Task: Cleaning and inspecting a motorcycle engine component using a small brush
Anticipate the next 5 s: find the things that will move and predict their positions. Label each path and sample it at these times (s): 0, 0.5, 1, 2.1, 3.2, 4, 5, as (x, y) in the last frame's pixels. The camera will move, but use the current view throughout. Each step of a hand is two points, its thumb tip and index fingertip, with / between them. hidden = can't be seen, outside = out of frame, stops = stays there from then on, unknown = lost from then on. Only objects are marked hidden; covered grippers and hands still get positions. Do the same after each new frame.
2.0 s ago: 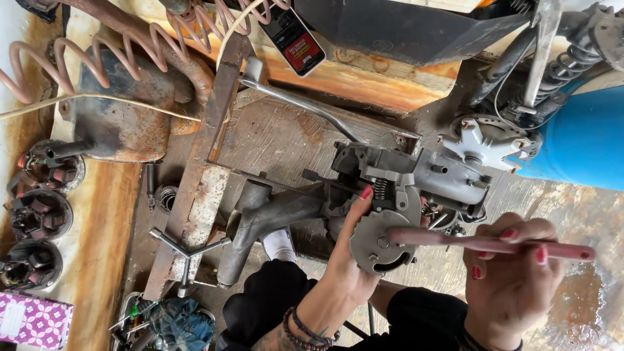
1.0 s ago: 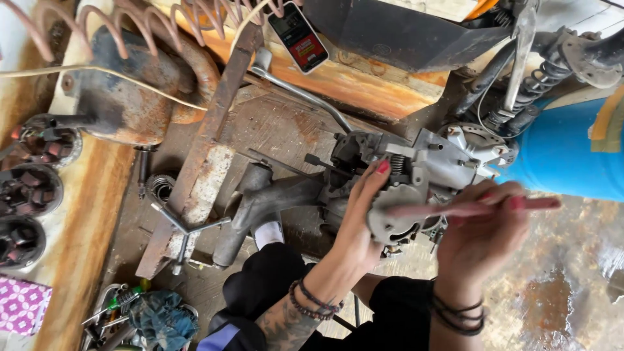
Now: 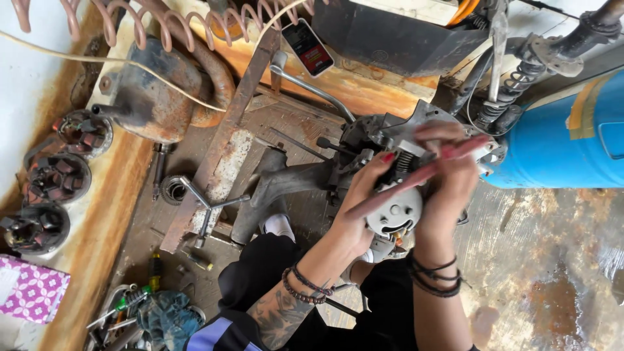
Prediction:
silver metal gear selector housing: (397, 198) (379, 182) (367, 181) (383, 215) (386, 245) (381, 224) (417, 259)
small pink brush: (417, 177) (416, 174) (440, 161) (436, 260) (411, 293) (393, 299) (392, 298)
left hand: (385, 159)/(398, 156) (361, 153)/(384, 160) (356, 144)/(384, 151) (376, 170)/(418, 187) (386, 202)/(430, 233) (378, 189)/(415, 196) (421, 237)/(438, 223)
right hand: (444, 142)/(424, 136) (439, 142)/(422, 126) (469, 143)/(457, 125) (468, 294)/(461, 289) (402, 326)/(416, 312) (389, 324)/(395, 311) (396, 314)/(400, 310)

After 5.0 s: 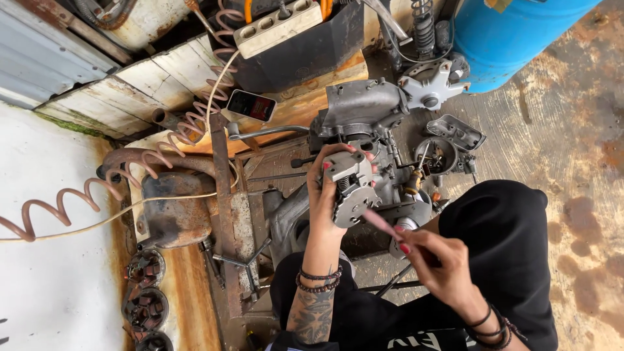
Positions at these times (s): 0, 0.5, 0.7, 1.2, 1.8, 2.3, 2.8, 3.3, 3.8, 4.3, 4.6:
silver metal gear selector housing: (351, 188) (350, 188) (349, 187) (348, 184) (346, 181) (344, 182) (334, 182) (352, 182) stops
small pink brush: (394, 233) (393, 232) (389, 236) (389, 231) (389, 226) (391, 225) (418, 229) (389, 211) (385, 206) (379, 215) (372, 230)
left hand: (334, 172)/(353, 155) (332, 168)/(349, 155) (332, 168)/(348, 154) (326, 163)/(346, 150) (324, 162)/(341, 149) (320, 160)/(336, 149) (311, 159)/(339, 148) (336, 157)/(355, 149) (337, 159)/(353, 149) (341, 162)/(347, 148) (324, 154)/(359, 144)
right hand: (405, 243)/(406, 238) (403, 244)/(401, 235) (403, 244)/(400, 238) (399, 242)/(398, 234) (394, 242)/(390, 236) (400, 235)/(395, 225) (429, 240)/(421, 231) (395, 231)/(388, 210) (396, 227)/(382, 206) (396, 232)/(383, 217) (384, 243)/(369, 223)

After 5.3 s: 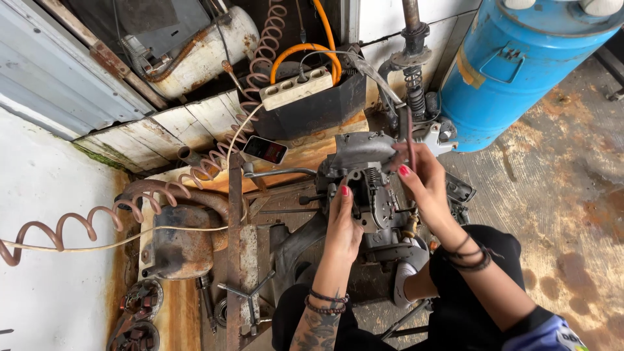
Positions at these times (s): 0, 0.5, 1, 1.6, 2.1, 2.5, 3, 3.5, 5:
silver metal gear selector housing: (371, 198) (360, 191) (337, 184) (332, 184) (336, 188) (329, 201) (331, 202) (331, 203) (345, 202)
small pink brush: (409, 141) (375, 164) (355, 161) (364, 165) (364, 159) (369, 156) (370, 185) (377, 180) (389, 180)
left hand: (343, 187)/(343, 181) (337, 183)/(336, 161) (315, 183)/(310, 180) (311, 183)/(309, 179) (309, 190)/(304, 180) (294, 192)/(319, 173) (301, 188)/(320, 174) (309, 188)/(312, 176) (336, 181)/(339, 175)
right hand: (398, 169)/(391, 149) (381, 194)/(367, 168) (339, 204)/(345, 167) (335, 208)/(345, 175) (344, 215)/(351, 169) (376, 170)/(357, 170) (364, 183)/(361, 176) (368, 178)/(374, 173) (380, 177)/(389, 170)

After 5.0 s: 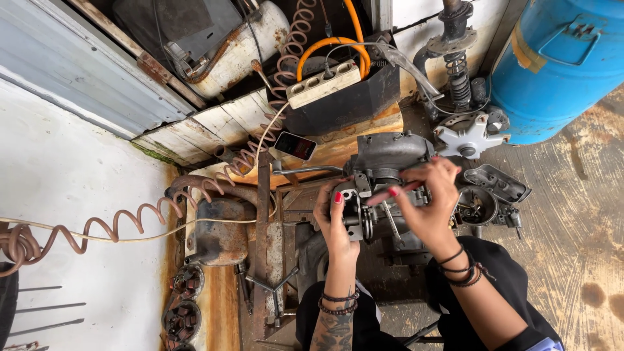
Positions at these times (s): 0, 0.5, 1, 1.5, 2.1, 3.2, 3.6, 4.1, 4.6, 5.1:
silver metal gear selector housing: (351, 211) (345, 203) (335, 190) (333, 187) (324, 202) (330, 203) (325, 203) (341, 202) (344, 204) (350, 206)
small pink brush: (398, 190) (396, 177) (395, 171) (370, 190) (360, 217) (371, 195) (362, 212) (389, 206) (385, 221) (406, 205)
left hand: (341, 190)/(347, 182) (308, 190)/(346, 177) (307, 191)/(341, 171) (301, 189)/(329, 165) (283, 199)/(318, 181) (288, 198)/(318, 185) (284, 199)/(317, 187) (304, 188)/(340, 182) (309, 186)/(346, 184) (313, 187)/(350, 186)
right hand: (387, 187)/(398, 179) (403, 172)/(384, 175) (404, 187)/(396, 172) (385, 200)/(372, 185) (369, 220)/(356, 213) (374, 206)/(362, 203) (367, 215)/(351, 205) (375, 213)/(383, 207) (372, 226)/(385, 220) (385, 214)/(397, 205)

